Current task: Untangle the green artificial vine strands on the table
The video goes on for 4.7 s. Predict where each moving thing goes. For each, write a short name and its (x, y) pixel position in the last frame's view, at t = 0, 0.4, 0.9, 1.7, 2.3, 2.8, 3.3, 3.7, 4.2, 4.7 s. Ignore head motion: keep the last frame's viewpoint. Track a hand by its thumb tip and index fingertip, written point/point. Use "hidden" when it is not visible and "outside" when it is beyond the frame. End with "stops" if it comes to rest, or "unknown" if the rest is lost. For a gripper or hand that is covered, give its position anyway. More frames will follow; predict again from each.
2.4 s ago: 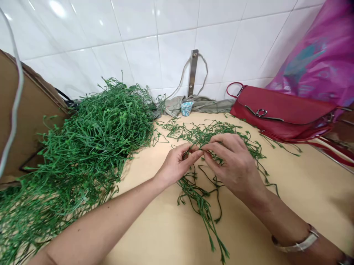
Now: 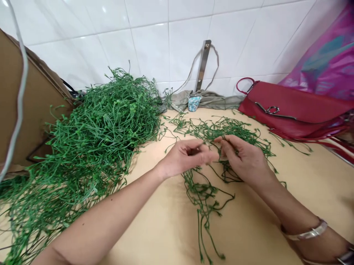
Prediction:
bunch of green vine strands: (200, 191) (198, 190) (211, 186) (194, 161) (194, 165) (194, 169) (202, 155) (194, 154) (202, 151) (196, 154)
left hand: (219, 157)/(206, 164) (203, 142)/(208, 159) (218, 161)/(215, 148) (207, 141)/(203, 145) unknown
right hand: (221, 142)/(216, 143) (221, 142)/(210, 141) (232, 131)/(229, 138) (204, 160)/(198, 152) (230, 136)/(234, 149) (208, 151)/(204, 152) (219, 142)/(223, 153) (214, 147)/(214, 145) (214, 150)/(212, 153) (259, 131)/(256, 130)

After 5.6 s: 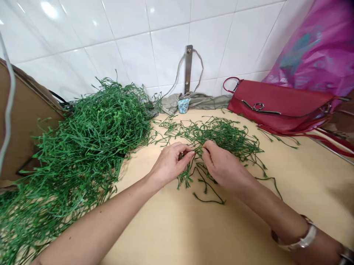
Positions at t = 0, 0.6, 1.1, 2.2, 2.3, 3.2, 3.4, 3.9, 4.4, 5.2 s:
left hand: (194, 152)/(193, 156) (198, 152)/(193, 158) (189, 145)/(185, 145) (194, 147)/(190, 156) (194, 146)/(189, 156) (199, 151)/(193, 153) (191, 144)/(189, 152) (193, 147)/(190, 156) (196, 149)/(193, 158) (189, 145)/(188, 150)
right hand: (204, 149)/(207, 157) (235, 130)/(231, 135) (217, 135)/(221, 128) (205, 151)/(206, 154) (206, 149)/(204, 152) (195, 147)/(197, 154) (199, 146)/(202, 154) (203, 146)/(208, 149) (205, 146)/(213, 157) (189, 145)/(197, 156)

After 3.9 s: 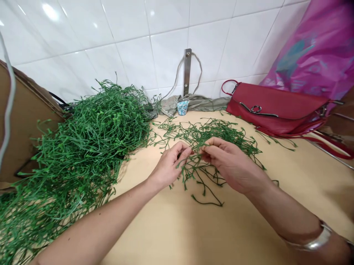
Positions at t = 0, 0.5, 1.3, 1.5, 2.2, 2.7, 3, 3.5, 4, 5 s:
bunch of green vine strands: (191, 162) (190, 165) (187, 164) (187, 159) (180, 157) (190, 182) (184, 181) (173, 152) (174, 161) (177, 171)
left hand: (191, 149)/(188, 158) (194, 152)/(191, 160) (187, 148)/(186, 152) (184, 147)/(184, 150) (189, 145)/(184, 149) (202, 169)/(192, 175) (195, 162)/(189, 167) (178, 138)/(173, 138) (187, 144)/(180, 147) (181, 139)/(193, 140)
right hand: (201, 148)/(206, 152) (202, 148)/(211, 159) (187, 148)/(195, 159) (182, 153)/(189, 157) (191, 157)/(187, 166) (201, 191)/(205, 203) (199, 183)/(205, 196) (220, 132)/(212, 134) (186, 158)/(182, 168) (180, 168)/(177, 166)

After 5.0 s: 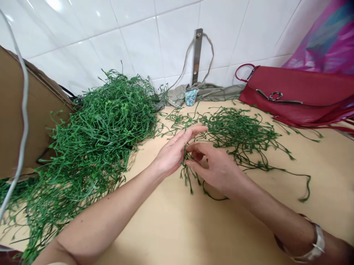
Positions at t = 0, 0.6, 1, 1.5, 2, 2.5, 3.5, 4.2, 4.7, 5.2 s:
bunch of green vine strands: (186, 160) (206, 148) (202, 144) (198, 142) (199, 144) (199, 149) (201, 148) (206, 151) (204, 150) (207, 159)
left hand: (191, 128)/(204, 129) (208, 149)/(203, 146) (206, 143)/(197, 148) (203, 139)/(194, 145) (202, 139)/(193, 144) (206, 149)/(198, 146) (207, 146)/(201, 147) (212, 153)/(203, 153) (215, 148)/(203, 156) (214, 151)/(205, 156)
right hand: (189, 158)/(186, 156) (207, 143)/(210, 141) (208, 142)/(211, 141) (215, 132)/(216, 137) (209, 142)/(203, 144) (201, 144)/(200, 150) (200, 141)/(206, 151) (207, 156)/(209, 154) (209, 146)/(207, 155) (227, 134)/(228, 143)

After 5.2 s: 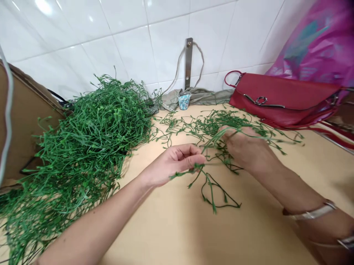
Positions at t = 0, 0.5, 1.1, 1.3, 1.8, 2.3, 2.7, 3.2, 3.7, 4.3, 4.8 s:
bunch of green vine strands: (201, 162) (191, 148) (195, 148) (200, 152) (193, 148) (196, 149) (197, 149) (199, 150) (198, 147) (195, 150) (191, 144)
left hand: (208, 155)/(200, 159) (199, 151)/(189, 146) (209, 151)/(195, 149) (208, 151)/(198, 150) (202, 149)/(190, 145) (203, 152)/(194, 144) (201, 150)/(193, 153) (198, 150)/(194, 154) (201, 154)/(195, 150) (199, 147)/(195, 147) (193, 140)/(188, 142)
right hand: (220, 137)/(222, 146) (198, 141)/(198, 149) (199, 150)/(205, 156) (216, 138)/(216, 143) (191, 153)/(190, 148) (198, 146)/(197, 148) (195, 144)/(197, 149) (203, 151)/(210, 152) (204, 146)/(204, 154) (240, 118)/(227, 122) (210, 131)/(205, 136)

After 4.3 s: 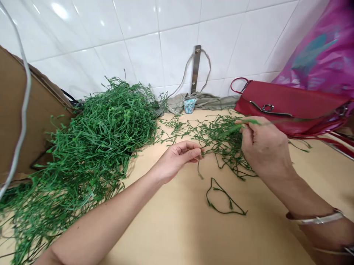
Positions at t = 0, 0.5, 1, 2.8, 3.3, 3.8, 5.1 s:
bunch of green vine strands: (200, 155) (196, 149) (200, 152) (181, 136) hidden hidden hidden
left hand: (204, 152)/(199, 152) (198, 145)/(192, 146) (205, 151)/(195, 152) (187, 131)/(192, 145) unknown
right hand: (244, 125)/(231, 128) (214, 137)/(209, 141) (199, 154)/(202, 164) (206, 158)/(197, 160) (214, 147)/(204, 145) (212, 149)/(203, 148) (234, 126)/(233, 128)

